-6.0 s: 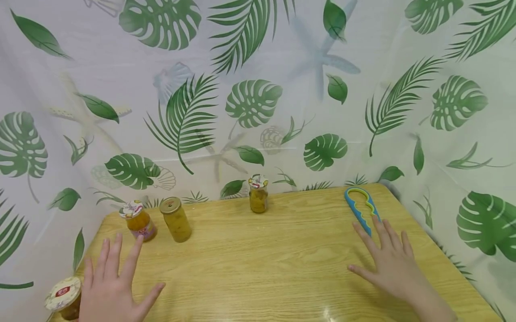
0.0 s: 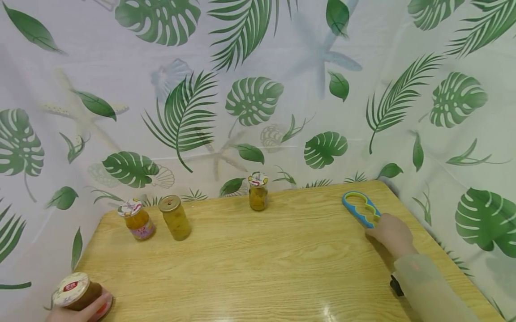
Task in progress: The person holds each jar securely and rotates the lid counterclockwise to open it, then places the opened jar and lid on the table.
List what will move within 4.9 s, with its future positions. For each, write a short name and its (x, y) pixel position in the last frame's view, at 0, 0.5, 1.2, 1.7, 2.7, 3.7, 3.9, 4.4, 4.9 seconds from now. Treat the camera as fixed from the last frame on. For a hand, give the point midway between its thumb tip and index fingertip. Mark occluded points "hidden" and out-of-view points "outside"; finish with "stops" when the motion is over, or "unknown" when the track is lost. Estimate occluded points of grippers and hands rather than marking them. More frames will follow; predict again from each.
glass jar of brown jam with red label: (97, 297) (109, 295) (127, 284) (147, 277) (185, 270) (212, 265) (221, 266) (245, 267) (256, 267)
cream jar lid with red logo: (79, 289) (92, 286) (113, 274) (136, 266) (176, 259) (207, 252) (216, 252) (241, 253) (253, 253)
blue and green jar opener: (362, 209) (364, 211) (360, 213) (354, 209) (325, 200) (302, 202) (297, 205) (286, 216) (277, 230)
right hand: (373, 225) (375, 225) (373, 227) (369, 225) (343, 215) (326, 214) (323, 217) (315, 227) (306, 234)

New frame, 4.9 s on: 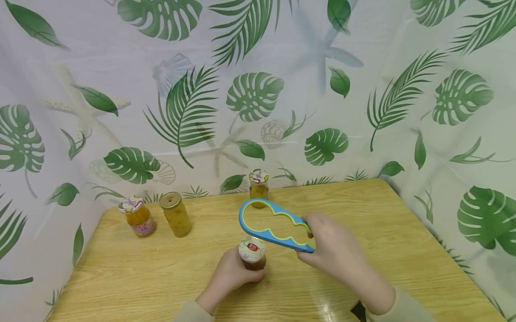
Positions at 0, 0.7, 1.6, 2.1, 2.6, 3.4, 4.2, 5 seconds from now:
blue and green jar opener: (277, 226) (271, 245) (274, 251) stops
right hand: (305, 231) (298, 247) (299, 253) (296, 257) (289, 253) (289, 256) (298, 254) (297, 248)

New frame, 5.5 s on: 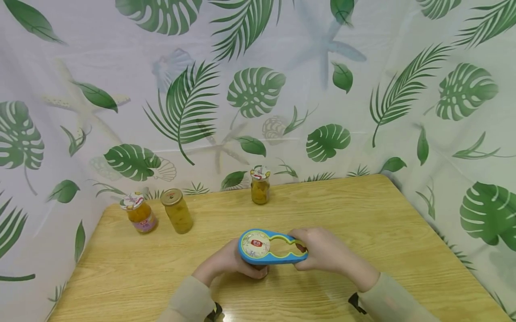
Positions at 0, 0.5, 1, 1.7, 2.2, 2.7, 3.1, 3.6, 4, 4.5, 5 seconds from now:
glass jar of brown jam with red label: (258, 267) (258, 266) (255, 266) (234, 248) (216, 243) (204, 241) (198, 239) stops
cream jar lid with red logo: (256, 244) (256, 244) (256, 241) (257, 238) (258, 242) (251, 248) (243, 260) (230, 275) (223, 279) (214, 285) (212, 294)
blue and green jar opener: (276, 247) (276, 247) (276, 245) (277, 244) (278, 246) (271, 255) (263, 267) (251, 284) (240, 294) (230, 295) (226, 302)
left hand: (274, 251) (274, 251) (273, 249) (254, 248) (237, 243) (226, 240) (220, 238) stops
right hand: (297, 243) (297, 243) (298, 243) (298, 243) (300, 247) (292, 257) (285, 269) (273, 287) (264, 304) (256, 299) (248, 303)

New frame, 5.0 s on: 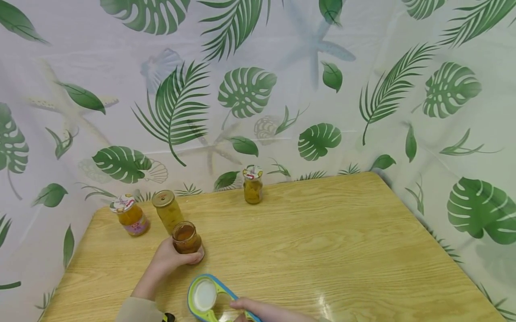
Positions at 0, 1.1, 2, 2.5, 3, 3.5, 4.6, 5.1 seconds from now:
cream jar lid with red logo: (205, 295) (210, 308) stops
blue and green jar opener: (219, 303) (215, 307) (214, 307) (216, 304) (220, 302) (233, 288) (260, 256) (272, 247)
right hand: (242, 303) (231, 303) (231, 304) (234, 302) (239, 299) (251, 288) (270, 260) (278, 252)

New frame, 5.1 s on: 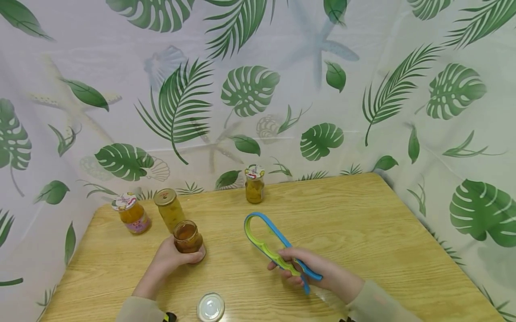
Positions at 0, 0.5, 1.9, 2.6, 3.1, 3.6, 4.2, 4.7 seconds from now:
blue and green jar opener: (274, 247) (283, 239) (297, 231) (298, 234) stops
left hand: (211, 239) (211, 240) (210, 238) (195, 242) (171, 236) (148, 223) (136, 212) (138, 206)
right hand: (280, 251) (286, 247) (299, 239) (302, 240) (304, 239) (306, 238) (305, 238) (309, 244)

